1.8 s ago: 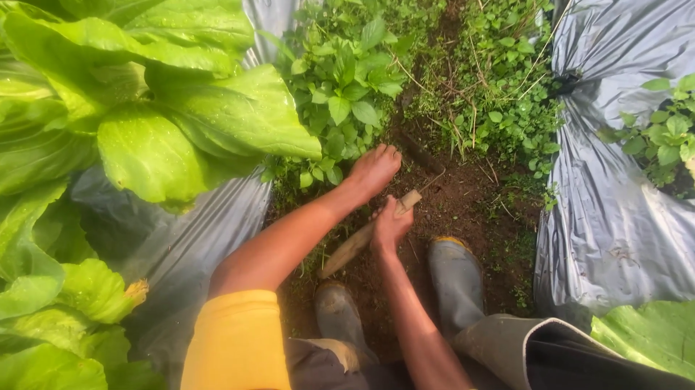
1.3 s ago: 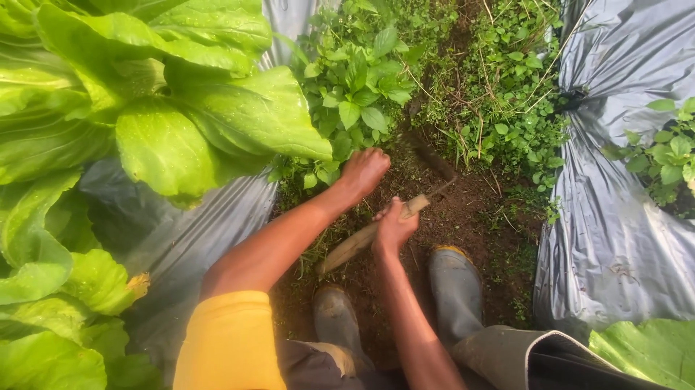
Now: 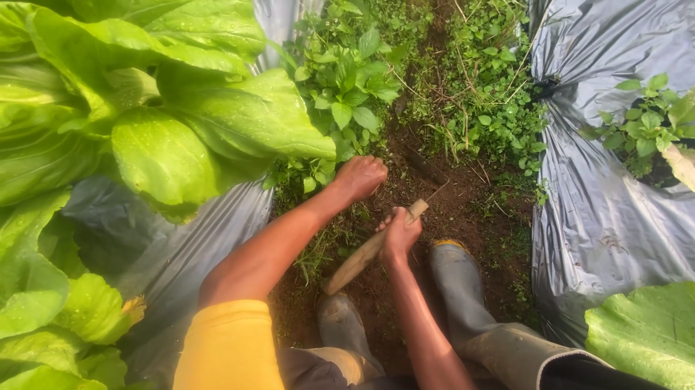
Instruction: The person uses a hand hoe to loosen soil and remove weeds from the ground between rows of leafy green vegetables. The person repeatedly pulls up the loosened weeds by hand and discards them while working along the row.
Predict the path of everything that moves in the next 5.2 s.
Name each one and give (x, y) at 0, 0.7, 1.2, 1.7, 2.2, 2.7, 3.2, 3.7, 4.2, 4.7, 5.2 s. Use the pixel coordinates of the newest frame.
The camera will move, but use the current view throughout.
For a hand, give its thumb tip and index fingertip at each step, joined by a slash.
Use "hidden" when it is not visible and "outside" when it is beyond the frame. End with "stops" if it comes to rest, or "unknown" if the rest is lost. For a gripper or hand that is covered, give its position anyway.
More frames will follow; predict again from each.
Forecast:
hand hoe with wooden handle: (414, 211) (419, 199) (416, 184) (409, 180) (402, 187) (410, 184) (420, 178) (433, 180) (427, 175) (421, 175) (405, 187)
left hand: (374, 175)/(374, 176) (367, 153)/(387, 122) (356, 168)/(362, 154) (359, 175)/(360, 173) (349, 174)/(359, 159) (365, 165)/(350, 134) (356, 151)/(349, 155) (352, 183)/(363, 173) (355, 189)/(359, 182) (352, 203)/(354, 193) (358, 190)/(360, 184)
right hand: (396, 208)/(397, 212) (399, 196)/(401, 199) (397, 182)/(397, 185) (391, 183)/(389, 187) (388, 199)/(389, 204) (400, 196)/(399, 203) (409, 194)/(410, 198) (416, 186)/(414, 192) (407, 177)/(408, 185) (403, 179)/(403, 186) (388, 195)/(388, 203)

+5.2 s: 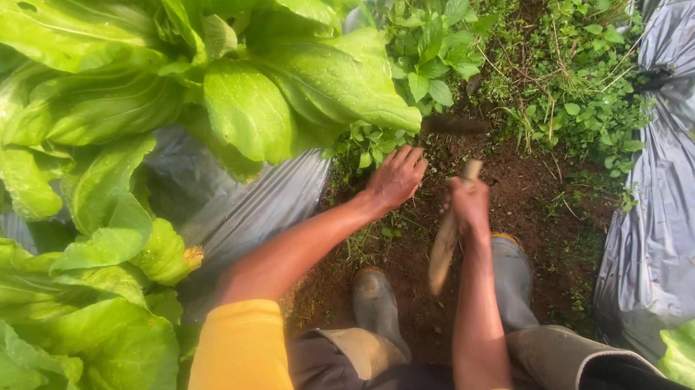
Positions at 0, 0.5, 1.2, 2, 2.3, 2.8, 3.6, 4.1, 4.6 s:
hand hoe with wooden handle: (470, 173) (456, 174) (447, 185) (463, 197) (464, 192) (468, 208) (457, 206) (448, 197) (429, 183)
left hand: (418, 170)/(421, 164) (393, 185)/(397, 164) (397, 191)/(394, 180) (415, 176)/(417, 142) (421, 171)/(428, 130) (429, 177)/(427, 176) (400, 204)/(400, 203) (381, 173)/(384, 154) (375, 150)/(368, 152)
right hand: (450, 179)/(448, 187) (435, 180)/(431, 185) (431, 194)/(430, 200) (444, 204)/(442, 211) (449, 197)/(445, 204) (453, 218)/(453, 224) (438, 202)/(437, 212) (433, 202)/(430, 208) (411, 186)/(411, 194)

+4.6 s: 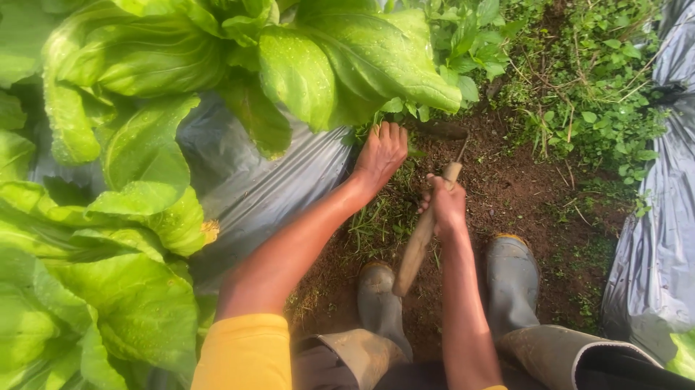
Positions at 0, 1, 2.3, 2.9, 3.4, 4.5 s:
hand hoe with wooden handle: (450, 174) (459, 202) (450, 194) (469, 180) (455, 176) (464, 191)
left hand: (398, 140)/(390, 142) (391, 153)/(385, 159) (398, 176)/(388, 159) (371, 151)/(371, 145) (379, 154)/(379, 144) (385, 214)/(380, 210)
right hand: (431, 177)/(430, 185) (439, 196)/(436, 204) (430, 199)/(427, 206) (447, 179)/(444, 187) (433, 177)/(430, 184) (443, 198)/(443, 203)

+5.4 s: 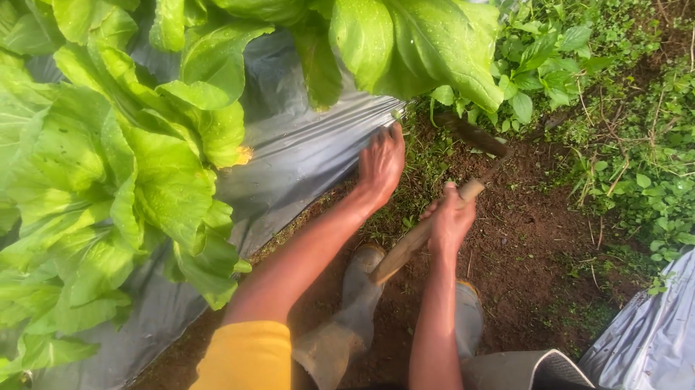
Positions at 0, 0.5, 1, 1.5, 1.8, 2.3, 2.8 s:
hand hoe with wooden handle: (467, 193) (442, 193) (458, 196) (463, 202) (463, 201) (434, 195) (428, 197)
left hand: (394, 139)/(390, 138) (383, 158)/(388, 145) (392, 165)/(394, 157) (389, 157)/(391, 145) (390, 158)/(390, 148) (390, 158)/(390, 146) (393, 162)/(392, 151)
right hand: (451, 184)/(445, 190) (426, 192)/(423, 200) (442, 192)/(434, 196) (445, 193)/(439, 197) (444, 192)/(439, 199) (413, 197)/(409, 200) (409, 195)/(404, 200)

